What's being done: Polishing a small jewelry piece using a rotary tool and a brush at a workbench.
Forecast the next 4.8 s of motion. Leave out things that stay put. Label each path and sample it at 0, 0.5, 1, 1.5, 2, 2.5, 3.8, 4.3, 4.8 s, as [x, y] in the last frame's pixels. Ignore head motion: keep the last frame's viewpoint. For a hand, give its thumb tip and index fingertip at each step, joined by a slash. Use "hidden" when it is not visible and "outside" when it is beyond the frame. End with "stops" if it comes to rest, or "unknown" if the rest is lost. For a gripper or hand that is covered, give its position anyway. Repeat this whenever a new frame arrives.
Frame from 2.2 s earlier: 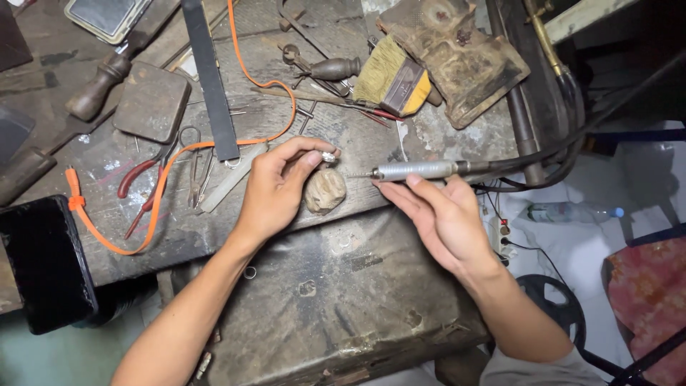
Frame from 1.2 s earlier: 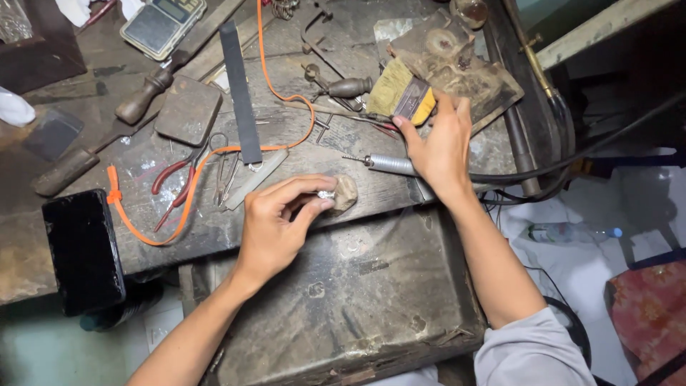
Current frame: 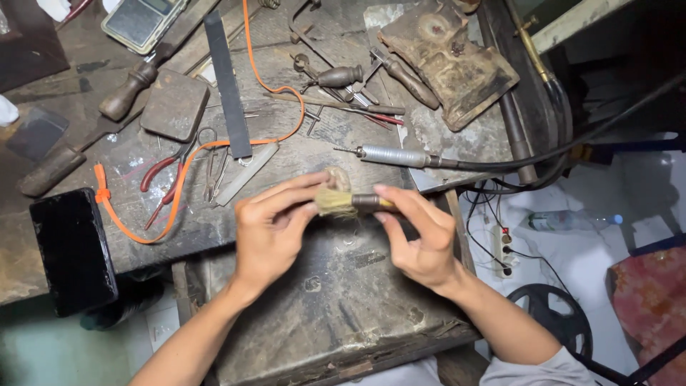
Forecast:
silver rotary tool handpiece: [394, 157] [394, 157] [394, 157] [394, 157] [394, 157] [393, 158] [423, 178] [406, 167] [421, 155]
small silver ring: [305, 218] [298, 235] [303, 216] [307, 196] [313, 184] [316, 183] hidden hidden [306, 182]
yellow-handled brush: [354, 202] [341, 257] [355, 238] [422, 104] [407, 88] stops
pale grey sharpening stick: [247, 175] [247, 175] [247, 175] [247, 175] [247, 175] [247, 175] [302, 191] [309, 180] [262, 118]
left hand: [323, 199]/[328, 195] [300, 244]/[300, 249] [300, 249]/[307, 237] [313, 204]/[313, 189] [316, 192]/[316, 178] [319, 192]/[320, 177] [304, 200]/[301, 183] [306, 189]/[302, 174] [305, 188]/[317, 178]
right hand: [377, 210]/[378, 192] [372, 263]/[360, 251] [389, 244]/[393, 229] [434, 109]/[459, 80] [411, 167]/[421, 150] [399, 168]/[400, 151] [405, 178]/[448, 165] [387, 165]/[427, 151] [423, 152]/[444, 139]

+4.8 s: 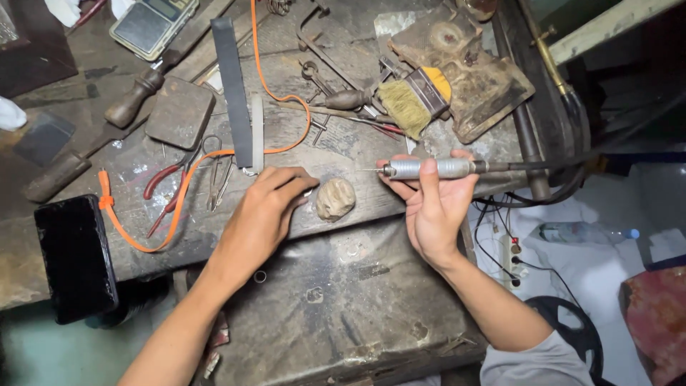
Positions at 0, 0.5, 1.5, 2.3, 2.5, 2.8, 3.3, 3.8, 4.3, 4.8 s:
silver rotary tool handpiece: [427, 168] [426, 182] [414, 180] [410, 177] [411, 175] [414, 168] [412, 169] [411, 172] [417, 178] [412, 179]
small silver ring: [308, 193] [337, 179] stops
left hand: [306, 199]/[319, 189] [333, 181]/[341, 175] stops
right hand: [429, 165]/[452, 152] [403, 181]/[445, 169] [402, 174]/[441, 167] [393, 168]/[434, 161] [395, 166]/[432, 158] [389, 157]/[427, 147] [385, 158]/[423, 149] [383, 162]/[425, 151] [400, 171]/[442, 164] [394, 171]/[435, 165]

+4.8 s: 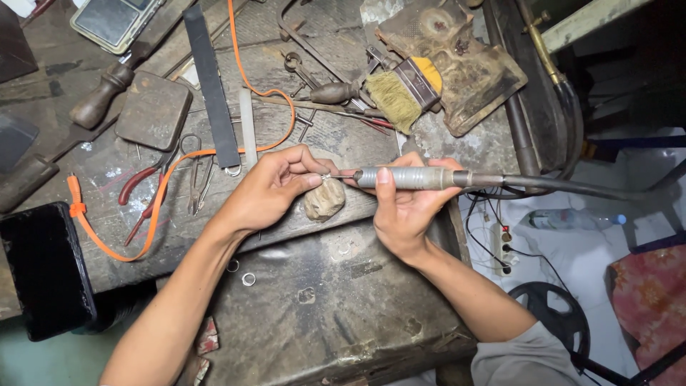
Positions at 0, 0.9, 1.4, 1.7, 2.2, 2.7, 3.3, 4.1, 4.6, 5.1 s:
silver rotary tool handpiece: [405, 178] [400, 179] [404, 183] [403, 183] [398, 180] [396, 185] [410, 187] [412, 185] [419, 159] [388, 169]
small silver ring: [326, 176] [326, 176] [327, 175] [326, 176] [326, 176] [326, 175] [325, 175] [326, 174] [326, 173] [305, 175]
left hand: [324, 179]/[331, 173] [323, 180]/[331, 175] [324, 179]/[332, 171] [327, 179]/[334, 172] [324, 180]/[330, 175] [322, 180]/[330, 174] [326, 178]/[334, 171] [319, 179]/[324, 165] [319, 174]/[327, 163] [306, 183]/[303, 167]
right hand: [387, 170]/[429, 162] [378, 168]/[428, 161] [379, 175]/[424, 168] [382, 175]/[429, 169] [373, 170]/[422, 162] [373, 175]/[424, 170] [388, 178]/[438, 174] [394, 178]/[439, 175] [413, 160]/[442, 143] [444, 188]/[439, 173]

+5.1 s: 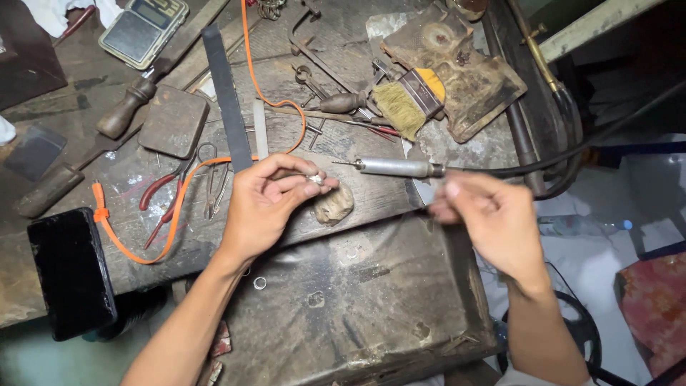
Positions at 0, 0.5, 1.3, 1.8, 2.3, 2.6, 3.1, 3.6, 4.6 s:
small silver ring: [316, 179] [321, 203] [310, 198] [338, 207] [342, 212] [342, 213] [342, 213] [342, 208] [343, 207]
yellow-handled brush: [411, 101] [410, 100] [388, 204] [361, 185] [359, 187] [357, 189] [358, 190] [360, 190] [365, 189]
left hand: [318, 186]/[314, 172] [323, 214]/[309, 188] [309, 203]/[302, 190] [333, 210]/[334, 197] [335, 211]/[338, 203] [336, 211]/[340, 206] [336, 216]/[341, 209] [332, 209]/[341, 194] [336, 211]/[344, 192]
right hand: [448, 190]/[443, 177] [393, 122]/[441, 83] [389, 212]/[426, 185] [340, 214]/[344, 198] [342, 218]/[345, 202] [340, 222]/[346, 204] [340, 217]/[346, 200] [346, 213]/[348, 199] [349, 214]/[350, 200]

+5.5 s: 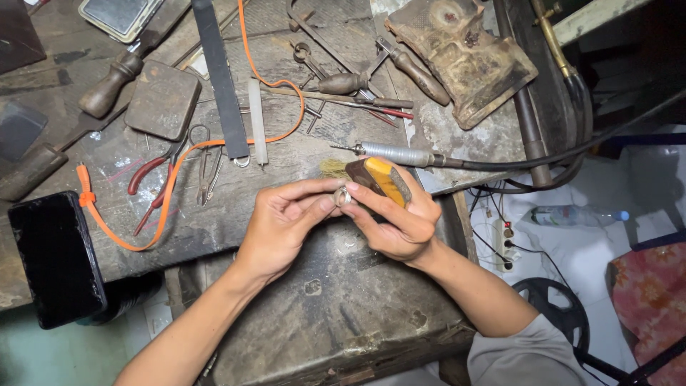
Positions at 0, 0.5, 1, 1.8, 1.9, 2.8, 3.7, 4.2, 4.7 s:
small silver ring: [343, 196] [342, 194] [338, 191] [322, 175] [321, 175] [302, 177] [297, 191] hidden hidden
yellow-handled brush: [368, 177] [365, 174] [366, 174] [426, 113] [432, 112] stops
left hand: [333, 200]/[341, 178] [336, 201]/[340, 177] [334, 200]/[334, 176] [318, 186]/[308, 147] [314, 184]/[308, 148] [340, 275]/[344, 238] [300, 201]/[297, 185] [321, 302]/[325, 305] [344, 331]/[341, 329]
right hand: [347, 200]/[349, 190] [345, 198]/[346, 185] [342, 195]/[348, 176] [405, 130]/[442, 87] [398, 135]/[413, 112] [382, 114]/[381, 127] [374, 122]/[370, 112] [391, 164]/[388, 158] [283, 211]/[284, 204]

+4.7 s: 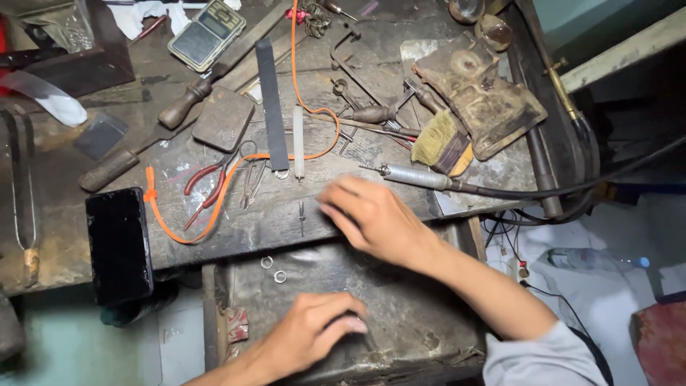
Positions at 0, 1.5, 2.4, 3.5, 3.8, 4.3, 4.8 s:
small silver ring: hidden [385, 157] [388, 178] [386, 178] [384, 176] stops
red-handled pliers: [209, 176] [434, 149] [400, 209] [403, 202] stops
left hand: [366, 322]/[362, 322] [387, 161]/[405, 139] [390, 188]/[388, 157] [385, 185]/[387, 172] [385, 182]/[387, 162] [383, 179]/[376, 168] [386, 180]/[377, 171]
right hand: [322, 209]/[322, 204] [452, 143]/[435, 122] [400, 202]/[386, 211] [396, 192]/[394, 217] [396, 194]/[387, 211] [393, 199]/[376, 200] [395, 194]/[382, 205]

